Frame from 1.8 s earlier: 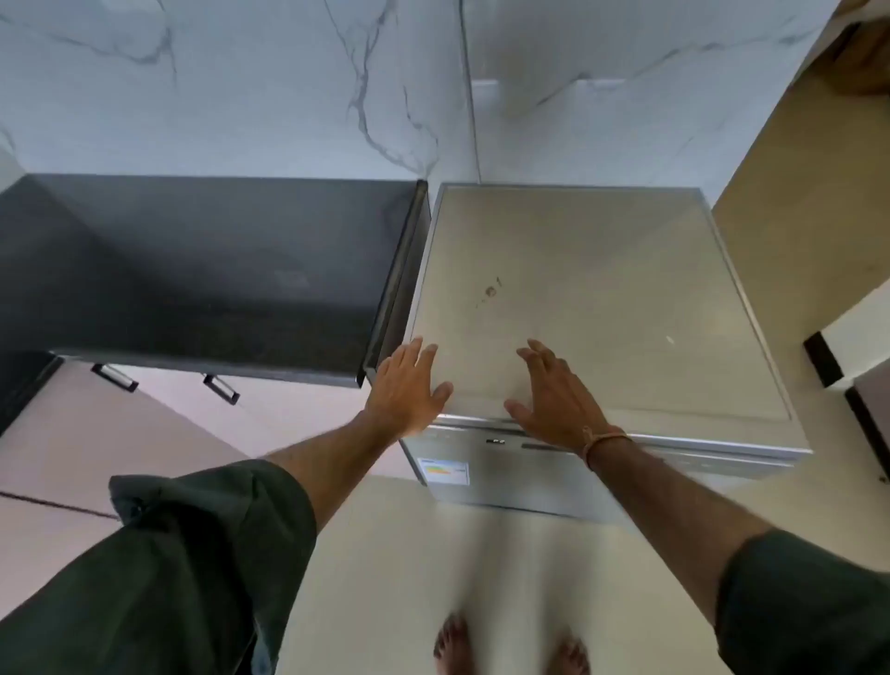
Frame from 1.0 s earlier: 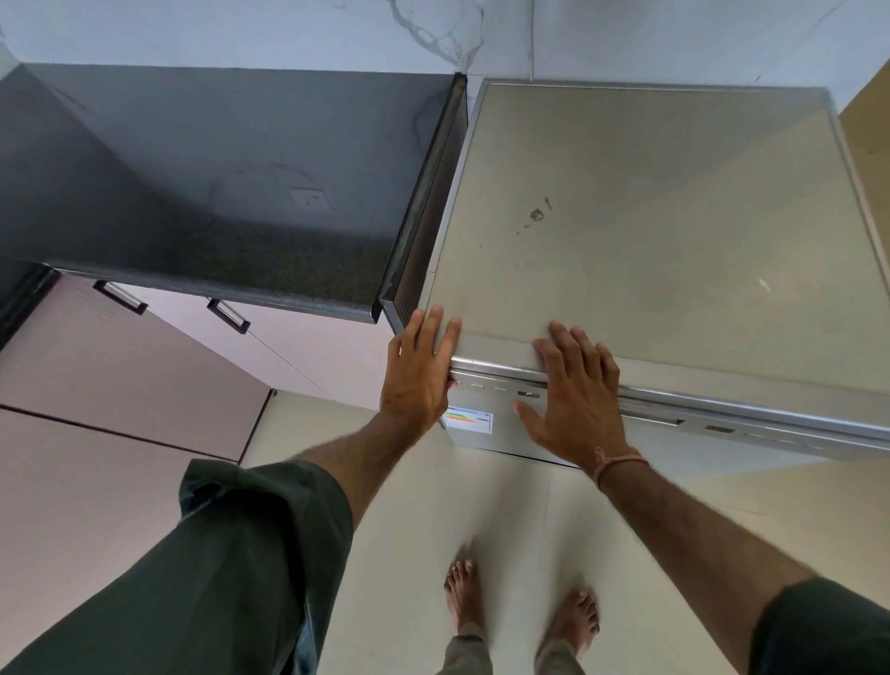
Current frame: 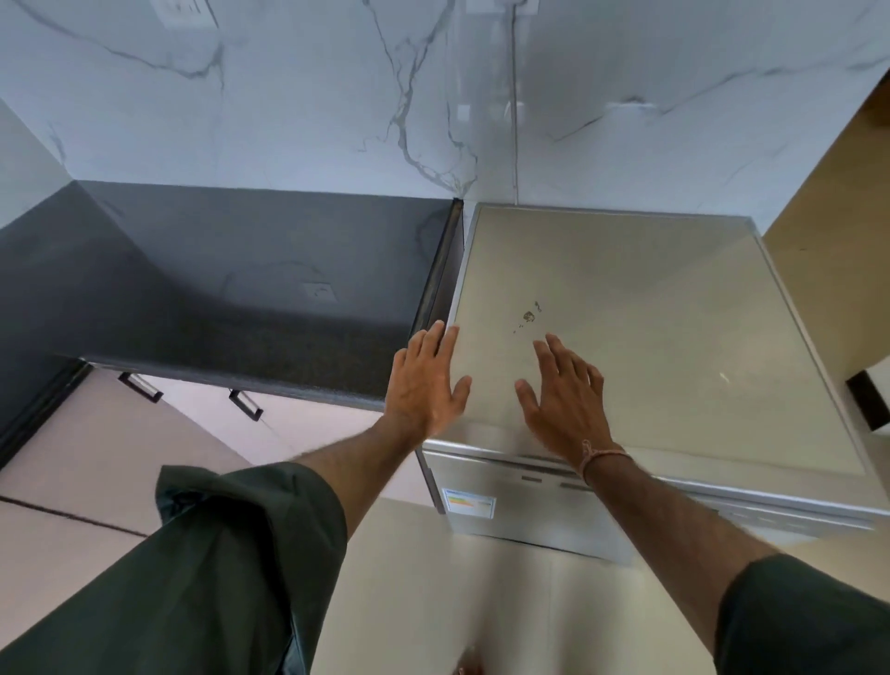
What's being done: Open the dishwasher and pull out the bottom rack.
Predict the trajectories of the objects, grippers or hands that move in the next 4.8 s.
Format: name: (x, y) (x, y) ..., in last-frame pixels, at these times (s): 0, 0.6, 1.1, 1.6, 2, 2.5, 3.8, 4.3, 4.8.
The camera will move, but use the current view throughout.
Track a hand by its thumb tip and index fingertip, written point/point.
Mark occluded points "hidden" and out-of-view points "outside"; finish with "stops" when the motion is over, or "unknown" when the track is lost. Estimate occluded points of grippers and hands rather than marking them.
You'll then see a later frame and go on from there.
stainless steel dishwasher door: (573, 518) hidden hidden hidden hidden hidden (616, 566) (624, 617) outside
left hand: (473, 375)/(452, 324) (477, 147)/(460, 58) (495, 52)/(489, 1) (498, 63)/outside (498, 82)/(486, 26) (524, 191)/(511, 126) (588, 475)/(598, 479) (587, 564)/(592, 571) outside
right hand: (522, 381)/(538, 342) (514, 133)/(541, 83) (512, 33)/outside (514, 50)/(529, 15) (521, 76)/(537, 39) (550, 187)/(574, 141) (637, 502)/(636, 501) (664, 580)/(629, 572) outside

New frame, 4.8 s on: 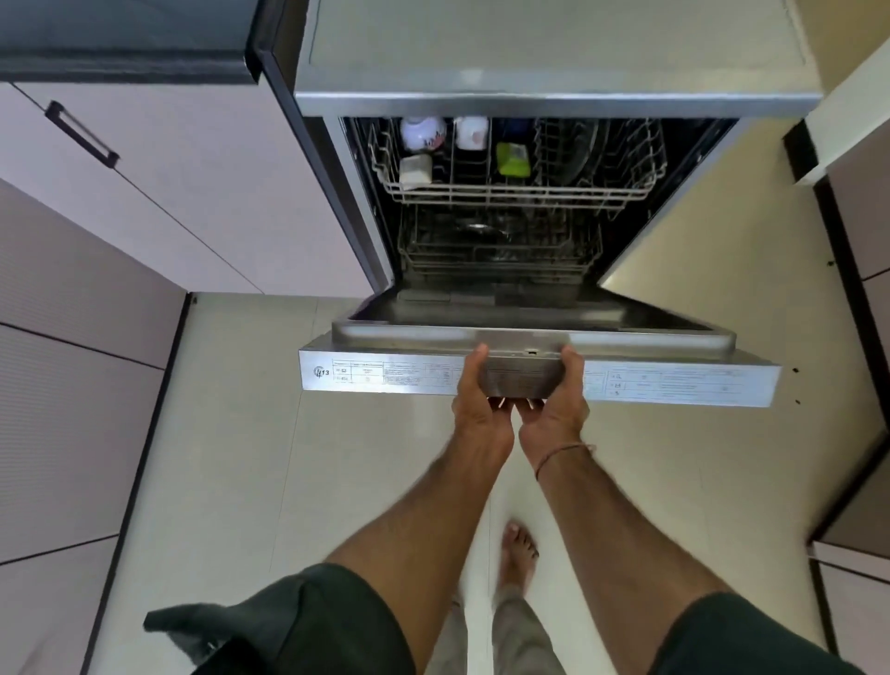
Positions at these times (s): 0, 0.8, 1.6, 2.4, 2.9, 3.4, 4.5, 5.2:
stainless steel dishwasher door: (521, 327) (507, 390) (499, 395) (500, 414) (499, 415) (499, 412) (497, 428) (497, 428)
left hand: (494, 351)/(487, 361) (481, 488)/(469, 484) (479, 526)/(454, 515) (472, 533)/(449, 523) (466, 530)/(465, 531) (473, 538)/(458, 527) (477, 333)/(482, 341) (483, 275)/(481, 241)
right hand: (555, 348)/(549, 360) (533, 486)/(534, 478) (516, 526)/(523, 521) (510, 532)/(513, 525) (508, 533)/(517, 526) (511, 532)/(514, 528) (514, 338)/(510, 338) (520, 271)/(518, 242)

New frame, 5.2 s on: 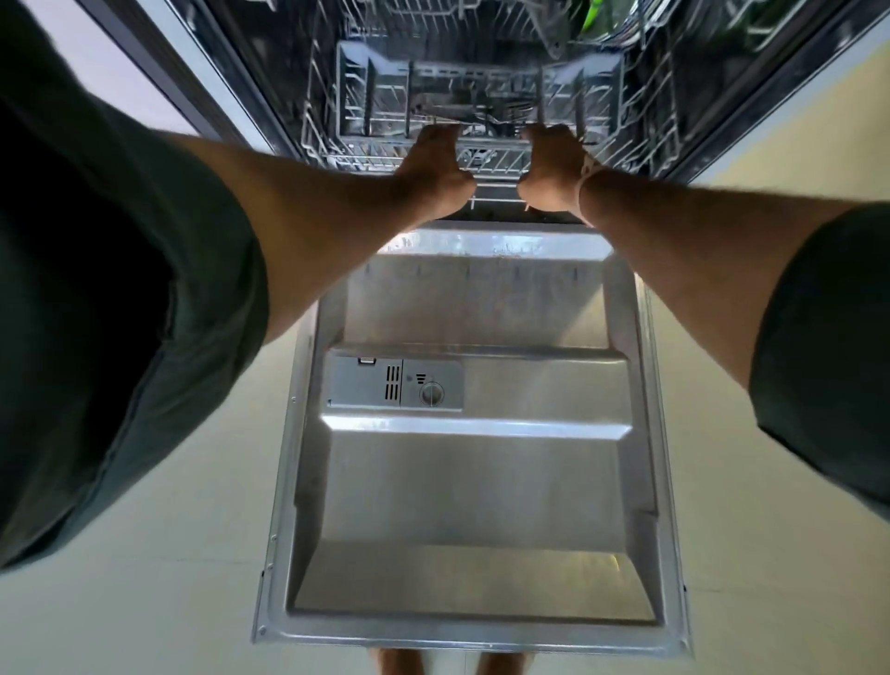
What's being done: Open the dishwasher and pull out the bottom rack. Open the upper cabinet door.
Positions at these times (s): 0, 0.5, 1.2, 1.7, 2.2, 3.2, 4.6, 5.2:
wire dish rack with plates: (487, 83) (493, 118) (490, 217) (488, 267) (490, 303) (486, 294) stops
left hand: (459, 189)/(456, 120) (431, 229)/(457, 182) (433, 336)/(449, 320) (435, 431)/(447, 408) (429, 480)/(446, 455) (452, 456)/(439, 399) unknown
right hand: (533, 182)/(529, 125) (546, 226)/(527, 199) (547, 343)/(528, 331) (557, 437)/(532, 422) (561, 488)/(531, 465) (505, 432)/(526, 374) unknown

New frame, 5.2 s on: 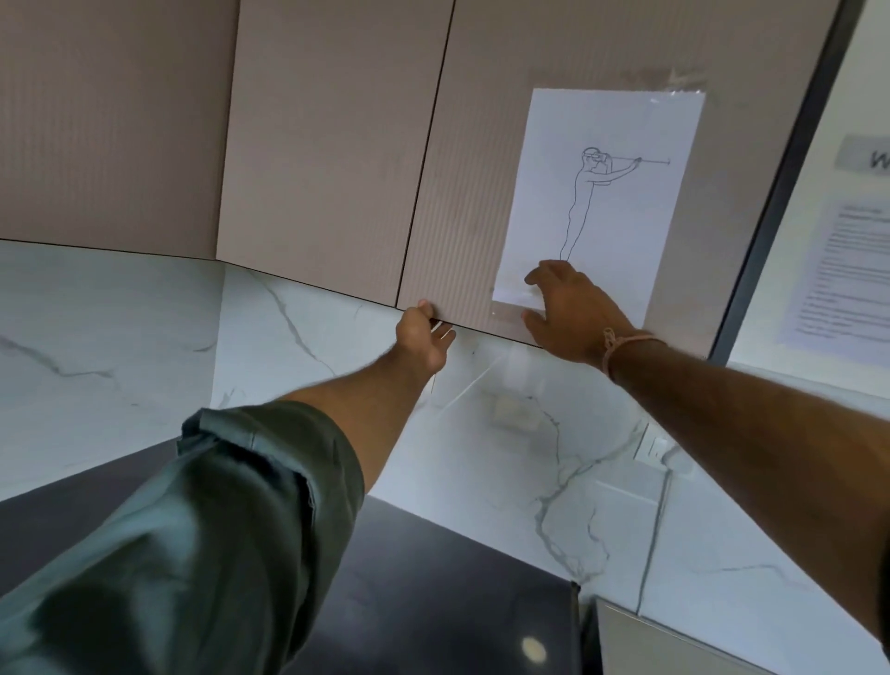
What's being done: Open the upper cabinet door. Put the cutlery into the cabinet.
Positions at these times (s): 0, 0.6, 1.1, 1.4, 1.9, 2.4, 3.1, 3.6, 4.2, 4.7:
brown cabinet door with paper drawing: (612, 139) (634, 63) outside outside outside outside hidden hidden hidden hidden
left hand: (427, 311)/(442, 307) (426, 313)/(491, 335) (628, 363)/(675, 394) (794, 464)/(859, 452) outside outside outside outside outside outside
right hand: (527, 313)/(532, 278) (485, 109)/(533, 48) outside outside unknown

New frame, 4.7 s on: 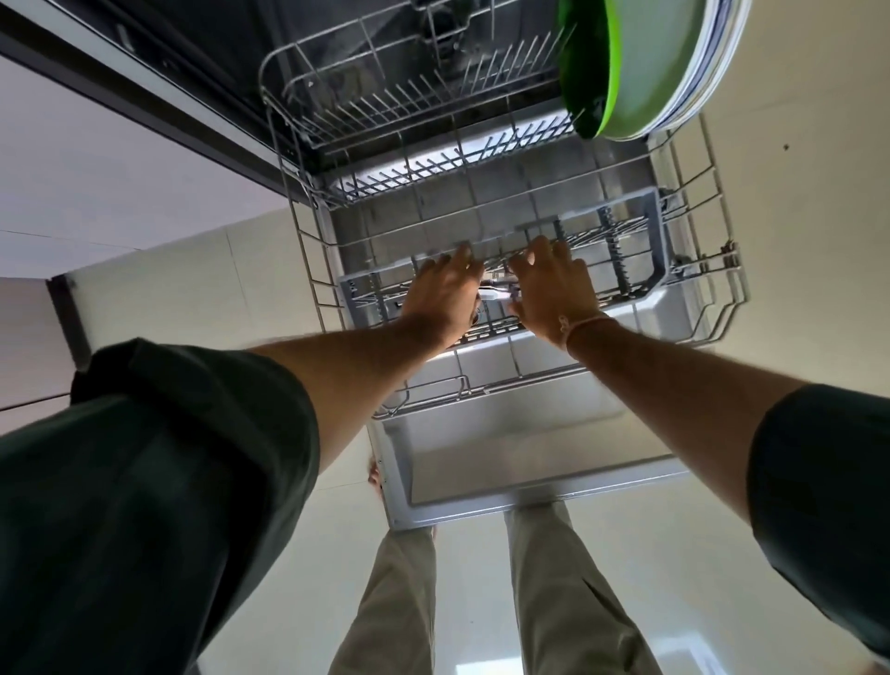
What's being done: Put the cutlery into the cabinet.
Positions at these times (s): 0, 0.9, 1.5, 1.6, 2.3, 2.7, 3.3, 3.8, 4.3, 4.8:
bunch of steel cutlery: (496, 290) (491, 265) outside hidden hidden hidden hidden hidden hidden hidden
left hand: (466, 301)/(473, 264) (473, 283)/(473, 276) outside unknown
right hand: (517, 306)/(521, 269) (515, 279)/(516, 268) unknown

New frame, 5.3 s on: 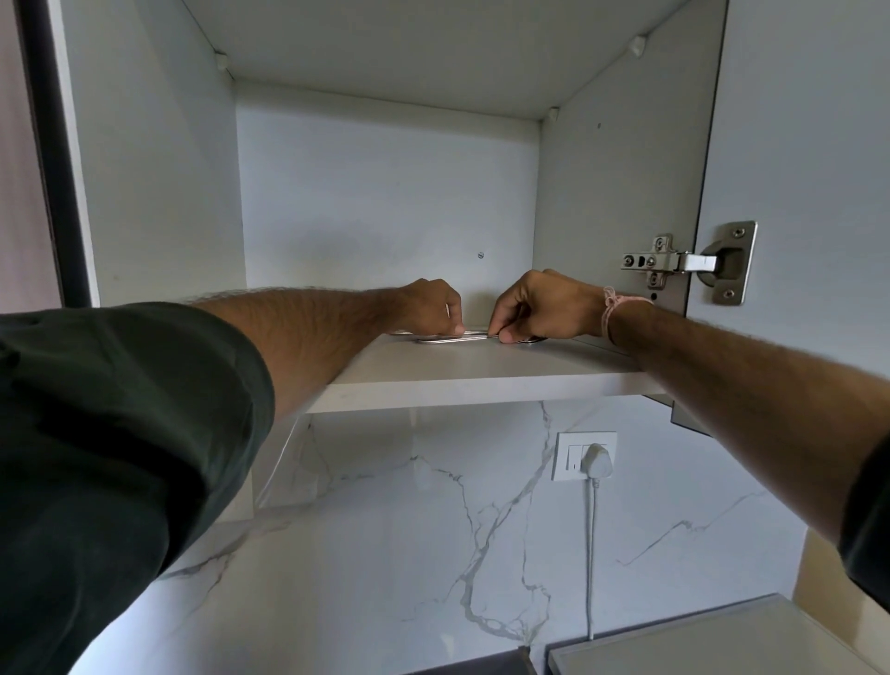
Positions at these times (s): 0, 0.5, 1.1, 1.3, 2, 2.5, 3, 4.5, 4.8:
brown cabinet door with paper drawing: (807, 153) (807, 153) (807, 153) (807, 153) (807, 153) (807, 153) (807, 153) outside hidden
bunch of steel cutlery: (470, 335) (462, 337) (476, 339) (490, 339) (506, 335) (520, 338) (535, 340) (664, 390) (664, 390)
left hand: (462, 331)/(455, 328) (447, 328)/(441, 337) (472, 321)/(467, 323) (487, 323)/(469, 339) (454, 335)/(476, 326) (478, 339)/(486, 331) (477, 331)/(486, 344) unknown
right hand: (505, 339)/(493, 334) (510, 337)/(490, 336) (520, 336)/(504, 332) (517, 337)/(504, 341) (556, 327)/(528, 330) (561, 331)/(532, 334) (582, 336)/(545, 328) unknown

